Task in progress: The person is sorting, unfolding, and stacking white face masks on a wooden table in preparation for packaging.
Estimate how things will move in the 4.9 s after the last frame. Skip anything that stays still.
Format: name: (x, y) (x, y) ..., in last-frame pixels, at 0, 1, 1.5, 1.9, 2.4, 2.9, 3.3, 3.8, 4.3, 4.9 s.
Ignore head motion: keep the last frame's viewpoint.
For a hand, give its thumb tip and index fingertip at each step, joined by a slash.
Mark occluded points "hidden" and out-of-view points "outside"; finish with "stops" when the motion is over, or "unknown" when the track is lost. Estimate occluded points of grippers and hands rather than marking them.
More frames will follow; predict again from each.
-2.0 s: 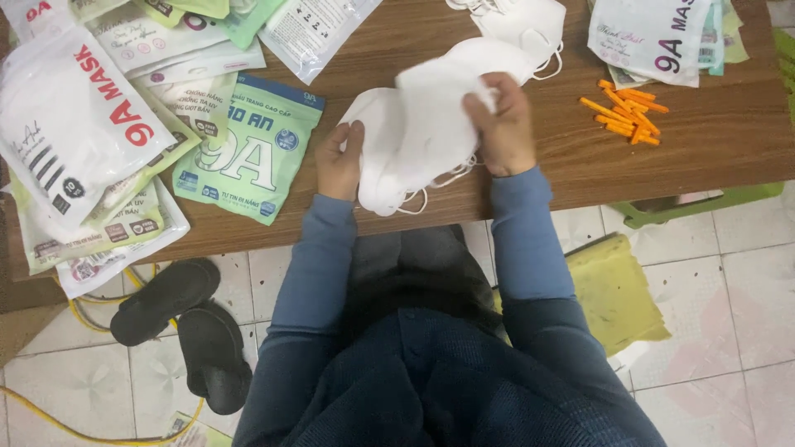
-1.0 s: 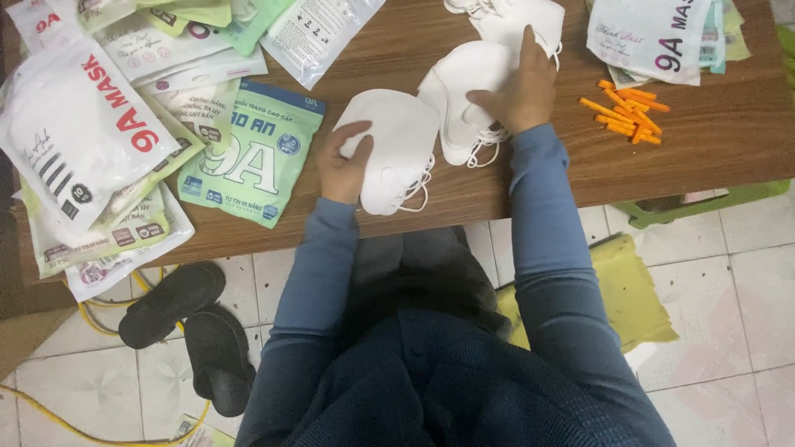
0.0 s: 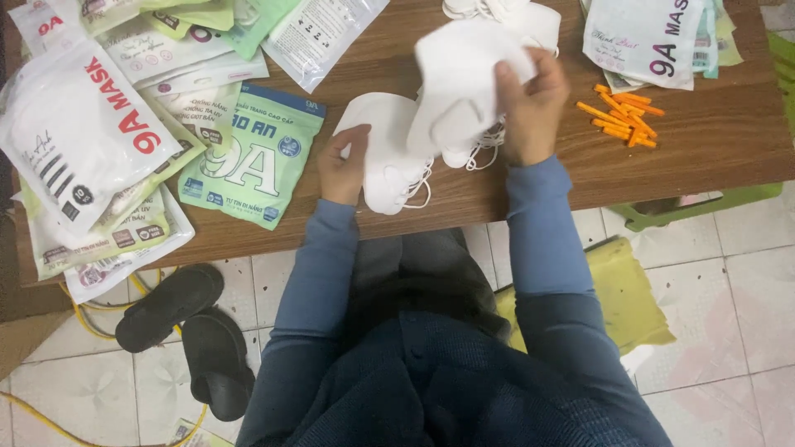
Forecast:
white folded mask: (466, 84) (399, 151) (399, 154) (398, 155) hidden hidden hidden hidden hidden hidden
white folded mask: hidden (468, 96) (470, 91) (461, 89) (405, 149) (401, 153) (401, 153) (400, 154) (397, 157) hidden
white folded mask: hidden hidden hidden hidden (472, 93) (472, 93) (467, 100) (470, 100) (474, 72) (399, 155)
left hand: (365, 134)/(367, 128) (363, 132)/(361, 128) (364, 132)/(362, 128) (362, 131)/(365, 130) (352, 125)/(365, 127) (364, 132)/(373, 131) stops
right hand: (499, 62)/(513, 49) (466, 92)/(510, 42) (496, 63)/(506, 65) (490, 66)/(499, 65) (429, 112)/(434, 105) (479, 75)/(494, 50) (475, 85)/(509, 41) (482, 90)/(503, 59) (520, 48)/(531, 41) (412, 129)/(419, 114)

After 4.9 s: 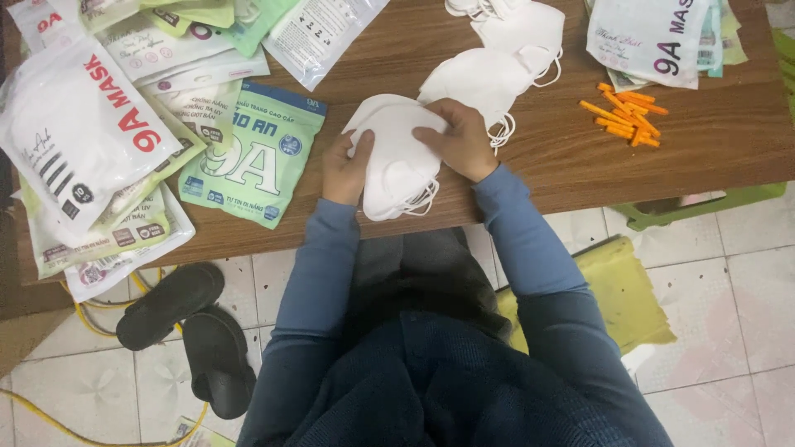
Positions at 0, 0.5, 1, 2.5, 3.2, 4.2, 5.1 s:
white folded mask: (478, 84) (478, 84) (472, 96) (532, 36) stops
white folded mask: hidden hidden hidden (452, 104) (455, 104) (457, 106) (482, 70)
left hand: (365, 126)/(370, 130) (367, 133)/(373, 131) (367, 134)/(371, 131) (364, 129)/(369, 127) (364, 128)/(369, 124) (363, 128)/(371, 128) (364, 133)/(352, 109)
right hand: (414, 128)/(421, 113) (438, 100)/(446, 78) (464, 98)/(506, 44) (457, 89)/(483, 55) (455, 96)/(485, 57) (455, 103)/(476, 80) (489, 69)/(517, 48)

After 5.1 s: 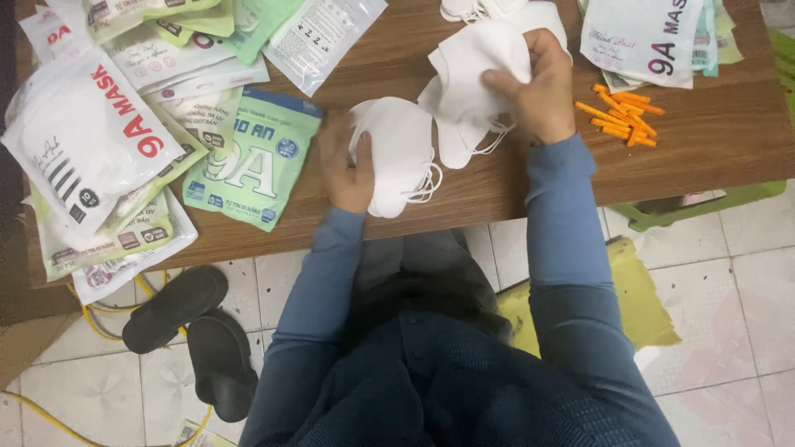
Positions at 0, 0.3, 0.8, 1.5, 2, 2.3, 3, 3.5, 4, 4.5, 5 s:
stack of white masks: (394, 155) (386, 158) (388, 167) (363, 216) (326, 183) (307, 191) (375, 173) (399, 102) (398, 103) (396, 110) (409, 112)
small stack of white masks: hidden hidden hidden (386, 128) (386, 128) (387, 166) (472, 94) (481, 73) stops
white folded mask: (478, 75) (430, 127) (393, 165) (365, 215) (327, 182) (308, 191) (374, 173) (399, 103) (398, 103) hidden hidden
white folded mask: hidden hidden hidden hidden hidden hidden hidden (470, 89) (477, 85) (434, 90) (415, 110)
left hand: (362, 138)/(350, 115) (355, 129)/(369, 121) (357, 147)/(369, 145) (347, 203)/(342, 185) (315, 189)/(255, 168) (293, 185)/(212, 170) (348, 161)/(349, 135) (377, 90)/(375, 70) (374, 85)/(375, 70) (377, 72)/(385, 74) (380, 81)/(389, 81)
right hand: (485, 73)/(512, 52) (442, 121)/(453, 91) (396, 156)/(416, 135) (372, 218)/(391, 177) (326, 148)/(336, 108) (385, 158)/(390, 97) (470, 90)/(480, 31) (485, 74)/(497, 40) (508, 54)/(509, 40) (462, 59)/(469, 47) (473, 80)/(496, 28)

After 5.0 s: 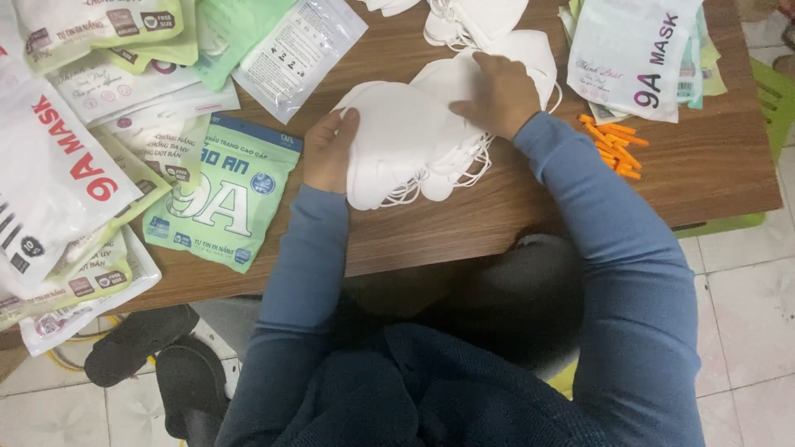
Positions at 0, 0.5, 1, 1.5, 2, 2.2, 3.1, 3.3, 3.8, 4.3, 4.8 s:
white folded mask: (453, 112) (458, 107) (425, 125) (398, 142) (387, 139) (387, 139) hidden hidden hidden hidden hidden
white folded mask: hidden hidden hidden hidden (451, 115) (452, 114) (418, 132) (406, 137) (386, 132) (389, 132) (395, 137)
white folded mask: hidden hidden hidden hidden hidden hidden hidden hidden (453, 115) (456, 113) (479, 46)
right hand: (452, 106)/(476, 54) (476, 61)/(485, 50) (441, 82)/(439, 82) (440, 87)/(439, 86) (458, 113)/(481, 57) (456, 112)/(481, 60) (437, 88)/(447, 86) (429, 94)/(439, 92) (458, 112)/(474, 63) (457, 117)/(477, 52) (522, 21)/outside

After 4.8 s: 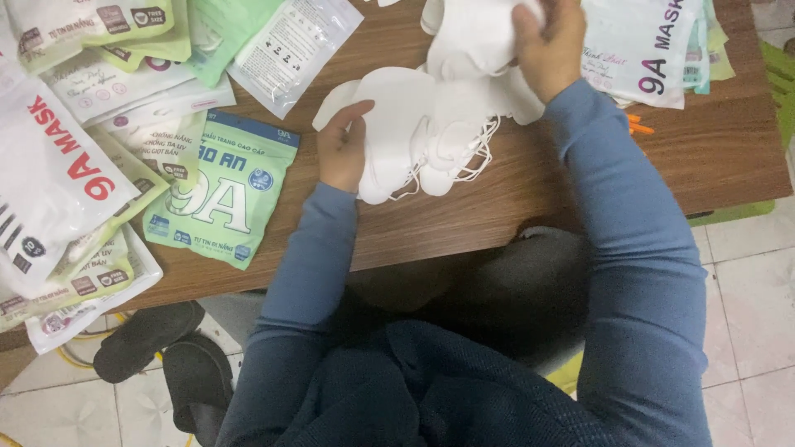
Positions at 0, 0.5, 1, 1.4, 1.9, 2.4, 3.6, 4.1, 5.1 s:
stack of white masks: (379, 133) (382, 138) (369, 125) (374, 125) (371, 129) (374, 126) (372, 126) (370, 129) (361, 120)
white folded mask: (476, 35) (399, 132) (372, 120) (376, 122) (371, 127) hidden hidden hidden hidden
white folded mask: hidden hidden (449, 117) (452, 112) (443, 73) (377, 121) (375, 124) hidden hidden
white folded mask: hidden hidden hidden hidden hidden (449, 120) (463, 52) (429, 89) (362, 118)
left hand: (358, 118)/(371, 105) (366, 110)/(375, 116) (337, 106)/(337, 88) (353, 113)/(321, 73) (353, 106)/(354, 97) (337, 105)/(339, 105) (349, 114)/(351, 100) (348, 101)/(354, 98) (321, 101)/(338, 79)
right hand: (520, 7)/outside (421, 98)/(424, 90) (452, 108)/(470, 50) (467, 82)/(470, 53) (475, 35)/(484, 27) (448, 70)/(450, 71) (506, 15)/(517, 2) (455, 55)/(455, 50) (442, 122)/(462, 40)

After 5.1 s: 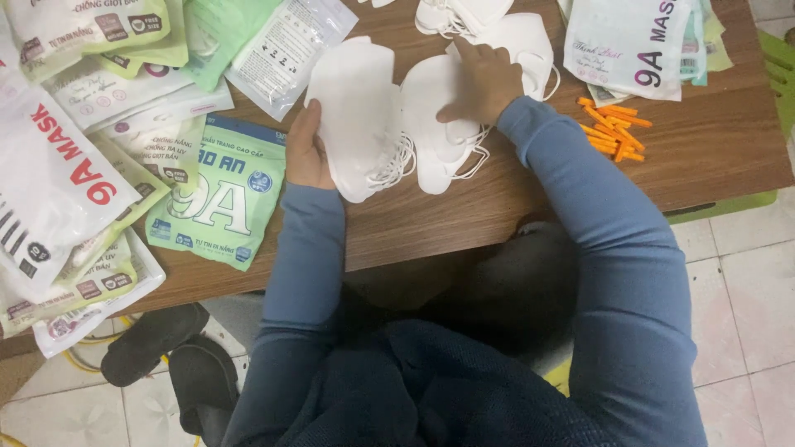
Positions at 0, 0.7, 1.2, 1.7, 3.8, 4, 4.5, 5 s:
stack of white masks: (356, 119) (366, 122) (366, 123) (376, 126) (370, 125) (375, 130) (380, 133) (381, 131)
white folded mask: (439, 112) (445, 111) (457, 41) (380, 123) (370, 120) hidden hidden hidden
white folded mask: hidden hidden hidden hidden (453, 56) (402, 103) (391, 129) (384, 125)
left hand: (316, 102)/(333, 79) (325, 104)/(330, 96) (330, 102)/(338, 116) (341, 104)/(348, 126) (332, 109)/(329, 95) (339, 107)/(344, 117) (361, 115)/(365, 100) (349, 117)/(333, 86)
right hand: (439, 120)/(456, 38) (449, 100)/(460, 61) (486, 11)/(497, 1) (414, 79)/(420, 81) (488, 14)/outside (438, 60)/(445, 54) (407, 91)/(420, 80) (435, 76)/(429, 54)

